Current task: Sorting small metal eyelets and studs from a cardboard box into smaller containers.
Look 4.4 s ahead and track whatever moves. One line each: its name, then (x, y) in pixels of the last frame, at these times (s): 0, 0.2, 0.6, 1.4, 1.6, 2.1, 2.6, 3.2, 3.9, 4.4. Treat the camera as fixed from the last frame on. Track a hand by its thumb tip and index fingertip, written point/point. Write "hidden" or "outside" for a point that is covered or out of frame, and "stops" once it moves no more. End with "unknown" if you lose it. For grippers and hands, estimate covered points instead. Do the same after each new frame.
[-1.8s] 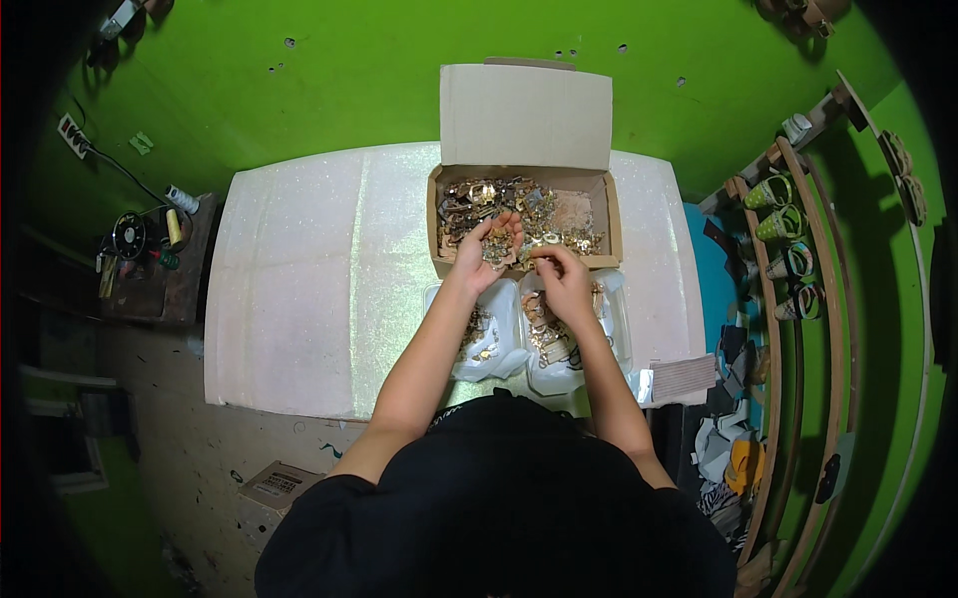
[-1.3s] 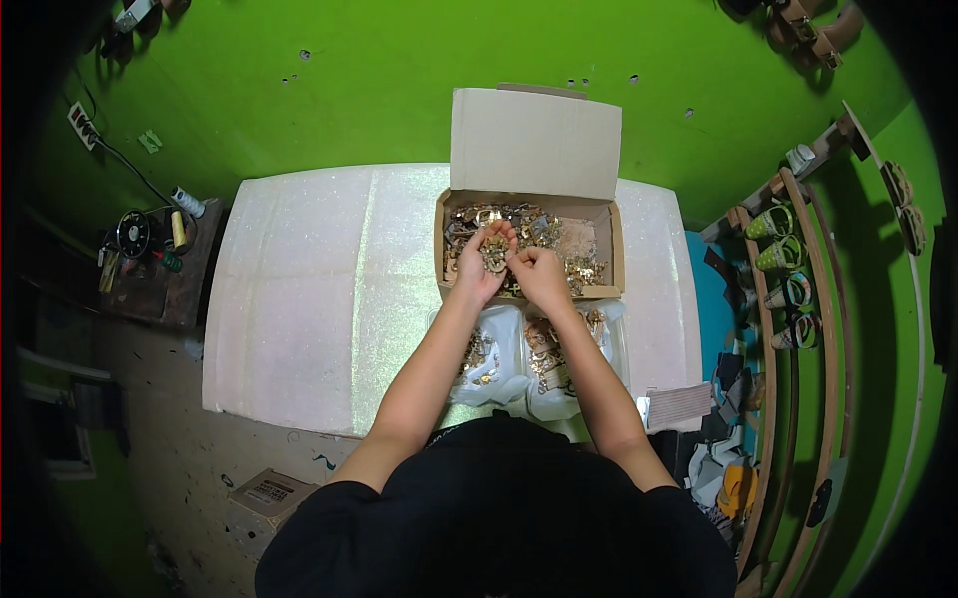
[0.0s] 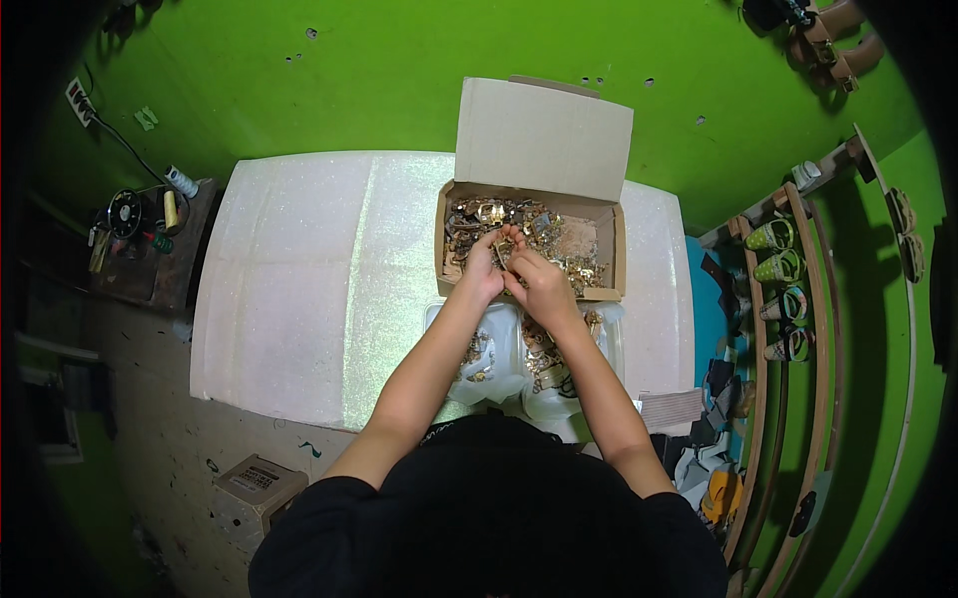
handful of small metal studs and eyelets: (501, 251) (499, 255) (499, 257) (498, 258) (497, 258) (499, 258) (496, 259) (485, 255) (470, 256) (491, 267)
square rose-gold buckle: (503, 254) (505, 255) (520, 242) (531, 247) (531, 247) (538, 251) (534, 252) (540, 251) (551, 260) (588, 312)
left hand: (496, 230)/(507, 228) (494, 229)/(506, 227) (495, 232)/(509, 230) (495, 235)/(505, 231) (492, 235)/(504, 231) (493, 236)/(506, 233) (492, 238)/(504, 235) (480, 238)/(491, 232) (466, 237)/(476, 232) (488, 247)/(499, 242)
right hand: (511, 274)/(515, 270) (517, 268)/(522, 264) (532, 252)/(541, 241) (546, 239)/(544, 235) (548, 241)/(545, 237) (526, 247)/(531, 243) (525, 242)/(526, 238) (537, 244)/(532, 241) (546, 265)/(551, 246) (593, 317)/(593, 310)

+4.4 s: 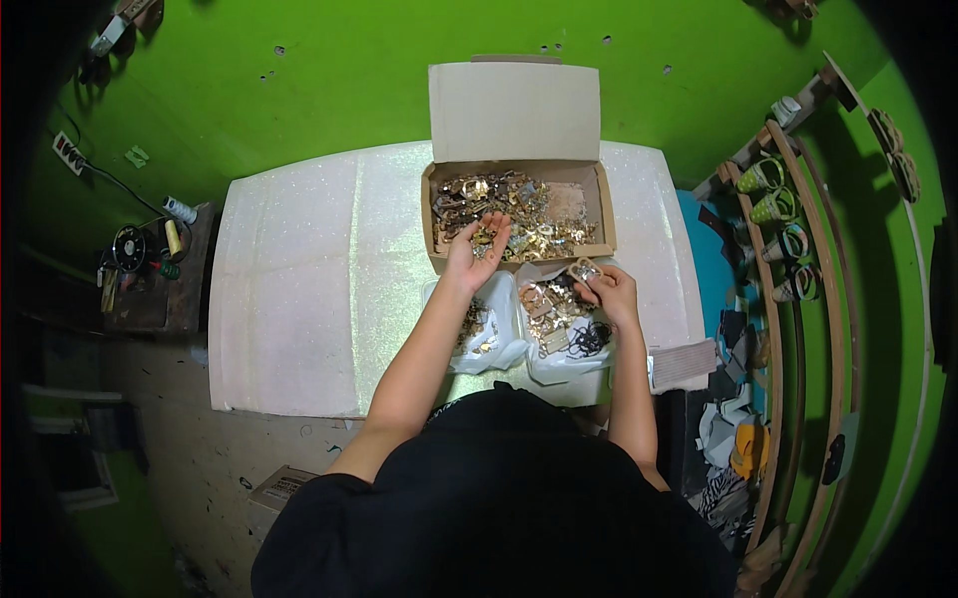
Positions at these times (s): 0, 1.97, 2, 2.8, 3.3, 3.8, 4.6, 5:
handful of small metal studs and eyelets: (482, 241) (487, 240) (487, 241) (476, 250) (467, 245) (450, 242) (460, 232) (458, 231)
left hand: (477, 222)/(487, 215) (484, 213)/(501, 211) (484, 214)/(500, 212) (469, 225)/(489, 215) (459, 222)/(478, 211) (443, 221)/(459, 207) (450, 211)/(466, 206) (449, 210)/(472, 204)
right hand: (590, 277)/(589, 270) (504, 221)/(502, 212) (504, 219)/(503, 211) (499, 223)/(496, 225) (506, 231)/(500, 218) (498, 288)/(489, 281) (480, 212)/(475, 206) (479, 210)/(476, 204)

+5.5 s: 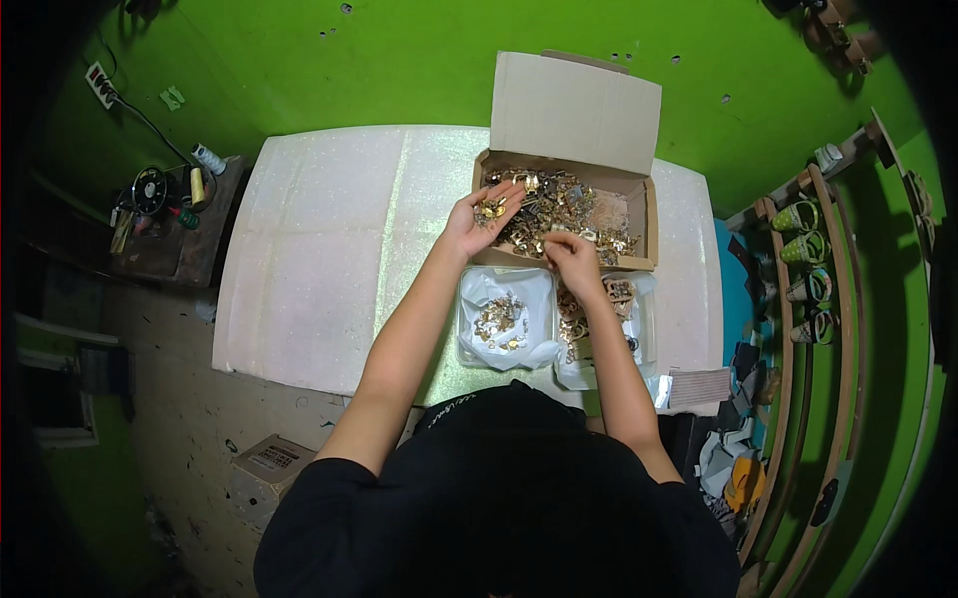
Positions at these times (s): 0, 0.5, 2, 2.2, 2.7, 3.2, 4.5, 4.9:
handful of small metal studs and eyelets: (488, 212) hidden (487, 217) (487, 217) (493, 220) (496, 223) (497, 224) (494, 231)
right hand: (547, 242)/(544, 238) (540, 297)/(534, 283) (538, 258)/(536, 258) (535, 275)/(528, 277) (555, 245)/(549, 240) (519, 225)/(518, 215) (533, 236)/(532, 230) (505, 220)/(504, 208)

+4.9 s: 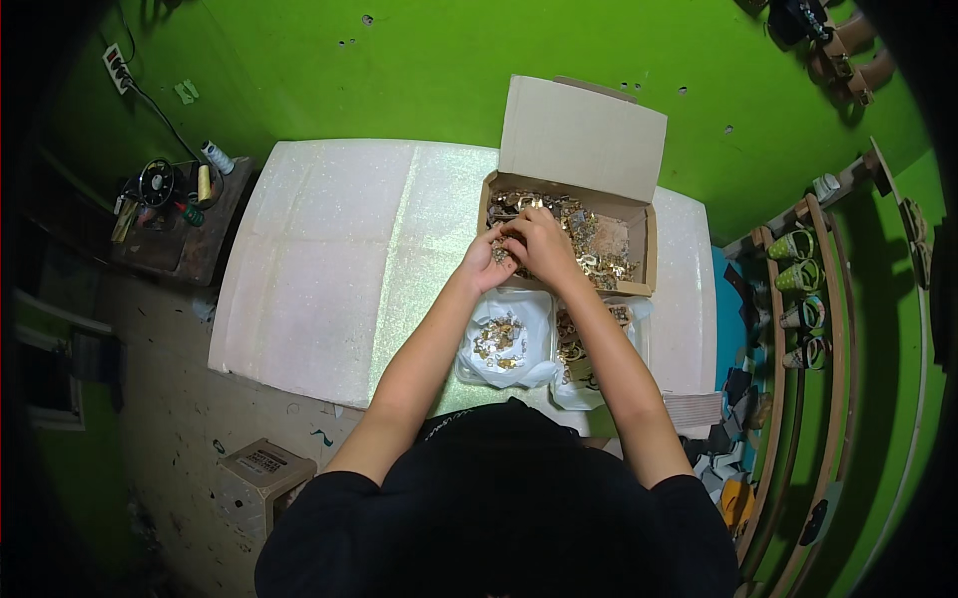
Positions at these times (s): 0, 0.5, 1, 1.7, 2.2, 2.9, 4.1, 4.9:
left hand: (502, 224)/(513, 224) (505, 222)/(523, 222) (507, 209)/(534, 207) (511, 216)/(532, 219) (508, 219)/(526, 222) (511, 221)/(537, 222) stops
right hand: (511, 241)/(511, 229) (513, 233)/(519, 226) (541, 278)/(542, 281) (530, 241)/(526, 226) (532, 236)/(527, 227) (540, 225)/(544, 221) (538, 232)/(543, 227) (536, 259)/(531, 263)

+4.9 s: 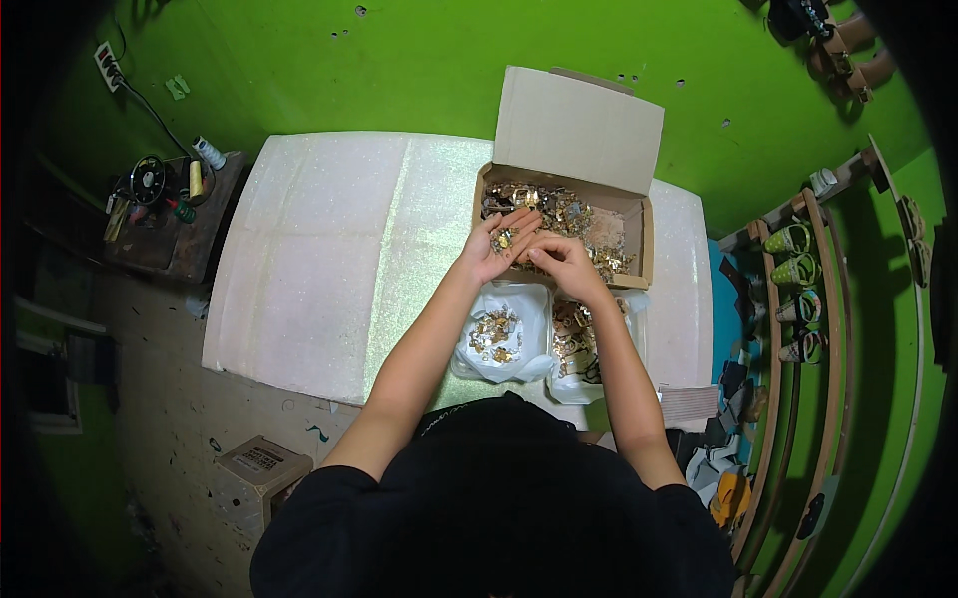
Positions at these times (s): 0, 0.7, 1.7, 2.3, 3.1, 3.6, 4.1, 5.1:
left hand: (501, 213)/(528, 209) (504, 215)/(530, 214) (516, 214)/(526, 218) (512, 213)/(526, 217) (521, 215)/(529, 216) (512, 212)/(523, 214) (508, 211)/(520, 215) (519, 215)/(528, 218)
right hand: (531, 253)/(526, 257) (528, 237)/(526, 225) (527, 223)/(530, 218) (528, 224)/(531, 215) (530, 223)/(535, 215) (530, 225)/(534, 217) (526, 230)/(523, 221) (533, 222)/(534, 213)

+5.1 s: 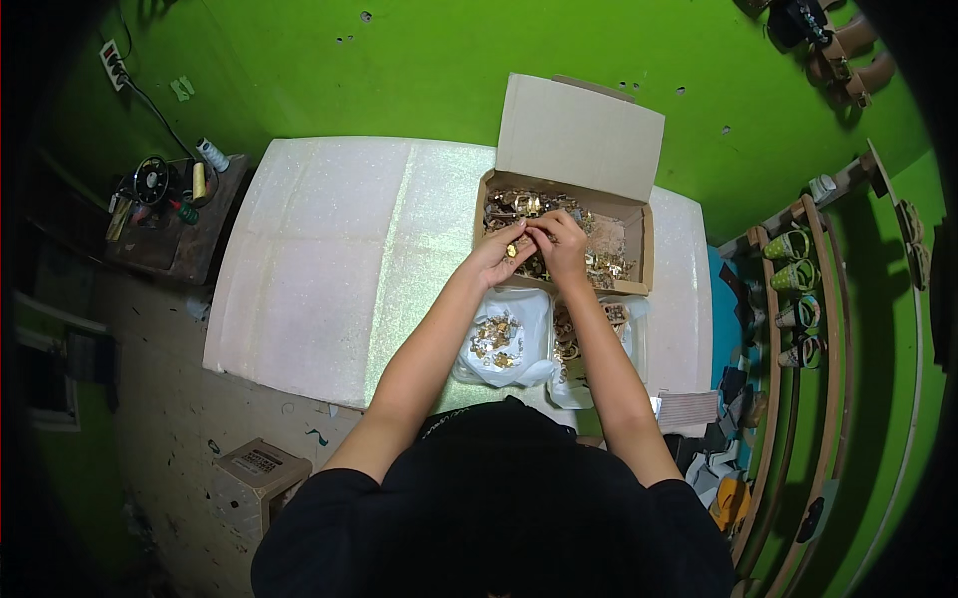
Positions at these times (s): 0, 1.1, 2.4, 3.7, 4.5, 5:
left hand: (519, 221)/(528, 224) (520, 224)/(530, 225) (520, 226)/(529, 228) (509, 219)/(523, 225) stops
right hand: (534, 228)/(535, 219) (536, 227)/(537, 220) (534, 236)/(535, 227) (534, 235)/(537, 228) (552, 221)/(548, 217) (531, 240)/(530, 233)

